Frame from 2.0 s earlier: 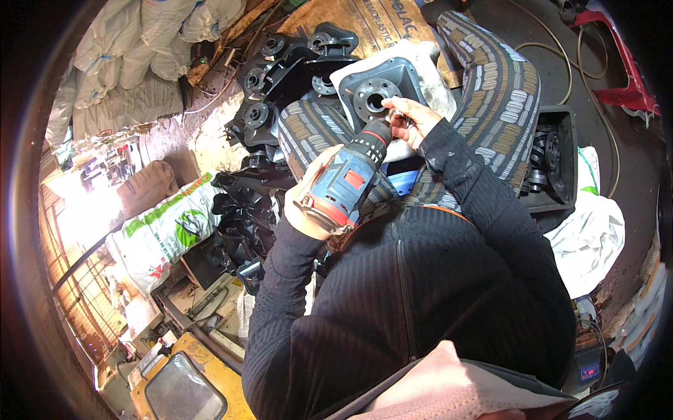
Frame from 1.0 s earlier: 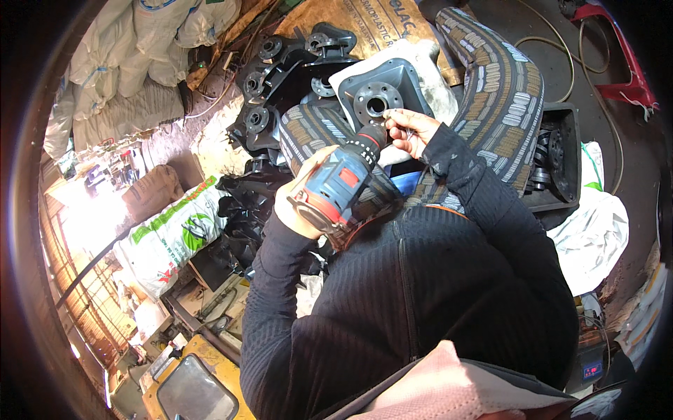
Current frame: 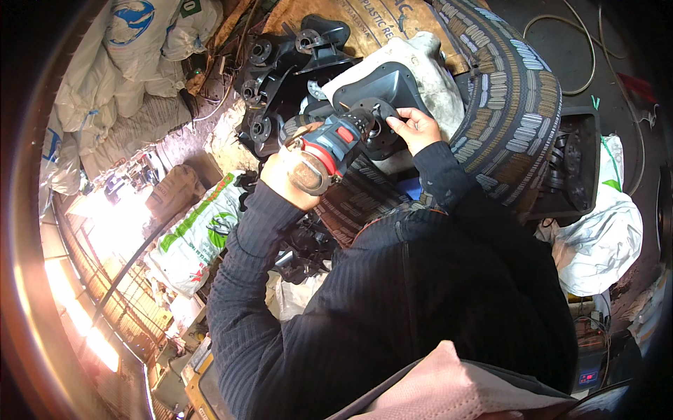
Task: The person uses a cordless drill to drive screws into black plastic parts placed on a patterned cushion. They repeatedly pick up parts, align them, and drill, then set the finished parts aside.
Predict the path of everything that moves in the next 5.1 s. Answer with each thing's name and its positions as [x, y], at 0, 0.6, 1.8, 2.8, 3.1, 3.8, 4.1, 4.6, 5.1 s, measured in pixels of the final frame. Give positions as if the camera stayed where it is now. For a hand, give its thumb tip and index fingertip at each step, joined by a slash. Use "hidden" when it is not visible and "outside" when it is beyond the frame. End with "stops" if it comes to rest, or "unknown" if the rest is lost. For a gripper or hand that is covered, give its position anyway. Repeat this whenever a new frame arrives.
blue and red cordless drill: [328, 147] [339, 164] [367, 216] [367, 216] [367, 216] [367, 216] [367, 216] [367, 216] [375, 216]
black plastic housing with attached flange: [376, 110] [382, 110] [286, 145] [268, 139] [262, 137] stops
black square plastic housing: hidden hidden hidden hidden [288, 221] [403, 114] [404, 124] [389, 124] [389, 124]
round black flange with holes: hidden hidden hidden hidden hidden [565, 149] [515, 111] [390, 116] [398, 118]
left hand: [329, 172]/[327, 144] [337, 162]/[344, 141] [274, 150]/[280, 147] [380, 222]/[376, 216] [275, 222]/[276, 222] [391, 62]/[375, 50] [376, 119]/[362, 85] [338, 192]/[321, 164] [366, 234]/[356, 200]
right hand: [388, 121]/[392, 114] [391, 129]/[394, 120] [398, 67]/[389, 60] [435, 107]/[424, 93] [586, 119]/[579, 96] [577, 146]/[586, 144] [539, 132]/[539, 112] [403, 109]/[413, 107] [419, 116]/[425, 103]

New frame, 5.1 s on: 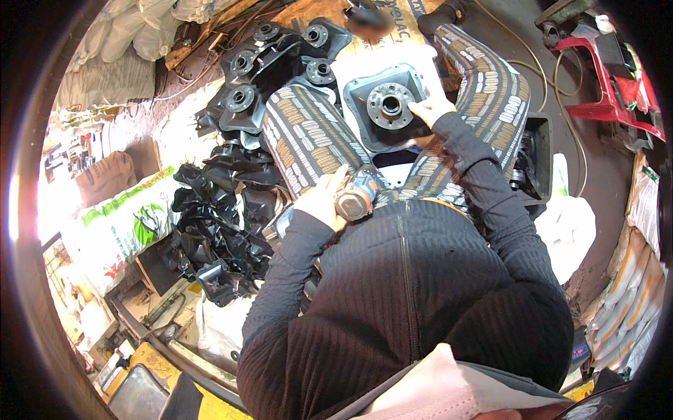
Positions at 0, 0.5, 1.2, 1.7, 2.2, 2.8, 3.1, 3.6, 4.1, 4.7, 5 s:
blue and red cordless drill: [350, 199] [317, 175] [332, 178] [315, 173] [310, 143] [303, 116] [303, 112] [316, 120] [324, 108] [360, 158] [343, 144]
black square plastic housing: [387, 109] [387, 109] [387, 109] [387, 109] [384, 100] [390, 100] [390, 100] [389, 103] [390, 98] [401, 96] [401, 96]
handful of small silver screws: hidden [426, 128] [410, 133] hidden hidden hidden hidden hidden hidden [427, 130] [425, 129]
left hand: [346, 211]/[343, 167] [333, 203]/[332, 166] [351, 201]/[350, 148] [341, 181]/[334, 137] [328, 163]/[322, 135] [322, 142]/[314, 111] [325, 139]/[321, 111] [327, 143]/[325, 114] [342, 133]/[334, 106] [390, 182]/[394, 150] [373, 175]/[376, 146]
right hand: [410, 107]/[414, 100] [437, 106]/[402, 102] [409, 116]/[394, 104] [425, 107]/[413, 101] [396, 100]/[398, 108] [392, 97]/[395, 107] [391, 100]/[394, 110] [392, 110]/[396, 118] [393, 105]/[396, 111] [426, 114]/[413, 98] [423, 120]/[410, 98]

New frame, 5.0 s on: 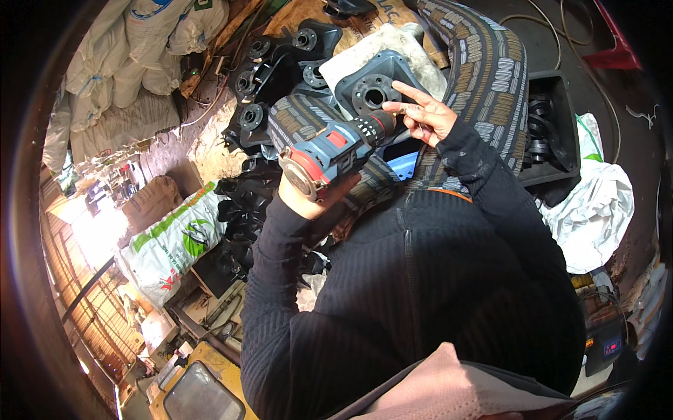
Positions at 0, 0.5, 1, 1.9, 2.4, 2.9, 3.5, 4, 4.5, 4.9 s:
blue and red cordless drill: [331, 152] [316, 154] [312, 162] [311, 124] [320, 107] [328, 110] [333, 112] [327, 134] [330, 159] [329, 153]
left hand: [353, 182]/[350, 153] [331, 190]/[326, 166] [319, 199]/[320, 169] [333, 148]/[328, 125] [337, 132]/[333, 105] [330, 136]/[329, 105] [342, 132]/[342, 100] [347, 164]/[346, 134] [346, 191]/[349, 161] [338, 186]/[340, 159]
right hand: [410, 108]/[396, 87] [407, 126]/[386, 91] [407, 145]/[376, 116] [407, 95]/[404, 92] [392, 98]/[394, 94] [391, 99]/[393, 100] [390, 103]/[392, 104] [416, 115]/[412, 83] [411, 134]/[394, 89] [414, 138]/[389, 94]

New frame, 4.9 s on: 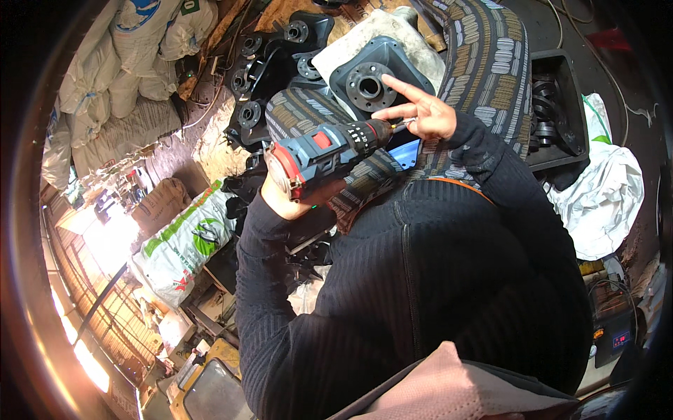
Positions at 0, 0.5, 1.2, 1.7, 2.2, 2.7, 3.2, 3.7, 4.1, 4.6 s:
blue and red cordless drill: [324, 150] [325, 128] [358, 138] [355, 121] [348, 170] [338, 173] [331, 177] [330, 185] [315, 157] [326, 153]
handful of small silver screws: hidden hidden hidden hidden [418, 113] [408, 115] [399, 117] [404, 117] [425, 106] hidden
left hand: [336, 183]/[336, 156] [347, 153]/[341, 126] [349, 151]/[352, 124] [356, 145]/[352, 121] [364, 198]/[357, 163] [358, 194]/[348, 169] [347, 197]/[342, 170] [336, 199]/[341, 164] [330, 178]/[325, 156] [331, 169]/[328, 143]
right hand: [414, 127]/[385, 83] [404, 85]/[399, 78] [389, 82]/[389, 89] [392, 76]/[390, 83] [421, 75]/[391, 82] [407, 108]/[388, 84] [395, 106]/[379, 87] [397, 97]/[376, 94] [419, 85]/[405, 81] [392, 87]/[394, 85]

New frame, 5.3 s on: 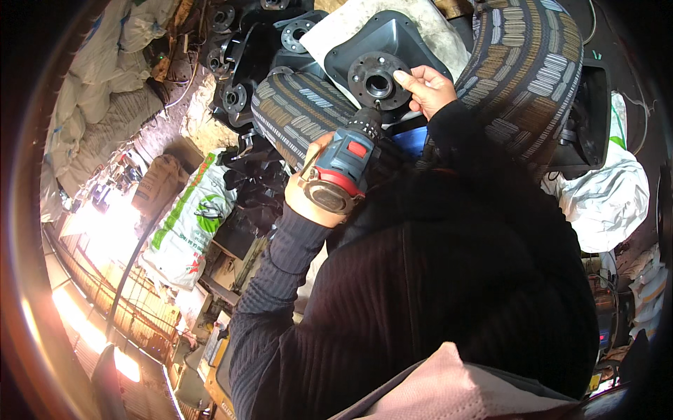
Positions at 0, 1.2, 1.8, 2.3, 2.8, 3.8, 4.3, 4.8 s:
blue and red cordless drill: [344, 165] [357, 135] stops
black square plastic housing: [383, 65] [229, 155] [256, 134] hidden hidden hidden [270, 142] [270, 142]
round black flange with holes: [379, 81] [207, 157] [238, 129] hidden hidden hidden [266, 135] [266, 135]
round black flange with holes: hidden hidden hidden hidden [574, 131] [342, 180] [346, 149] [365, 164]
left hand: [350, 174]/[351, 148] [230, 147]/[227, 144] [236, 152]/[237, 151] [291, 121]/[264, 86] [555, 141]/[569, 139] [306, 180]/[329, 166] [307, 129]/[334, 118] [335, 149]/[351, 123]
right hand: [395, 74]/[403, 78] [593, 122]/[580, 92] [528, 132]/[526, 129] [517, 127]/[515, 124] [515, 135]/[513, 132] [528, 131]/[526, 130] [540, 140]/[536, 139] [545, 140]/[539, 142]

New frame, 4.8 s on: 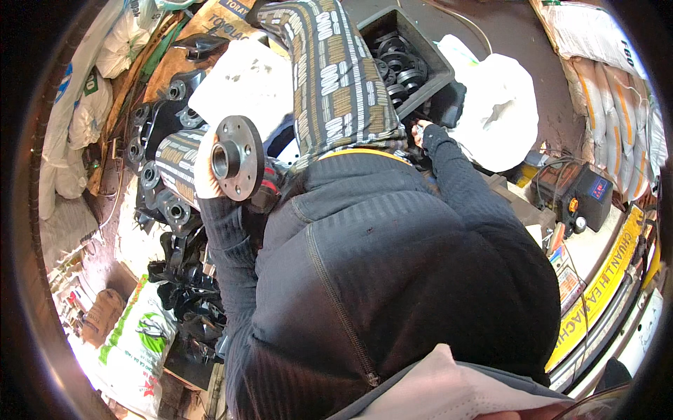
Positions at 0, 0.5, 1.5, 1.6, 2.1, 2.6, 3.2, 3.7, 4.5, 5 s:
blue and red cordless drill: [267, 187] [267, 187] [267, 187] [267, 187] [267, 187] [267, 187] [267, 187] [284, 202] [233, 188] [244, 195]
round black flange with holes: [236, 159] [235, 135] [256, 36] [243, 50] [270, 43] [276, 35] [258, 54] [243, 94] [229, 94] [229, 94]
black square plastic housing: hidden hidden hidden hidden hidden [157, 283] [240, 95] [229, 98] stops
left hand: [205, 140]/[217, 126] [210, 135]/[203, 123] [299, 228]/[292, 229] [303, 233]/[280, 235] [302, 245]/[293, 248] [150, 292]/[146, 294] [293, 110]/[278, 87] [252, 227]/[237, 192] [216, 197]/[198, 174] [226, 194]/[209, 166]
right hand: [417, 119]/[413, 124] [348, 61]/[343, 77] [291, 25]/[282, 12] [274, 39]/[260, 34] [296, 23]/[312, 38] [301, 17]/[316, 32] [275, 33]/[290, 42] [251, 76]/[266, 76] [260, 68]/[238, 81] [259, 67]/[253, 75]

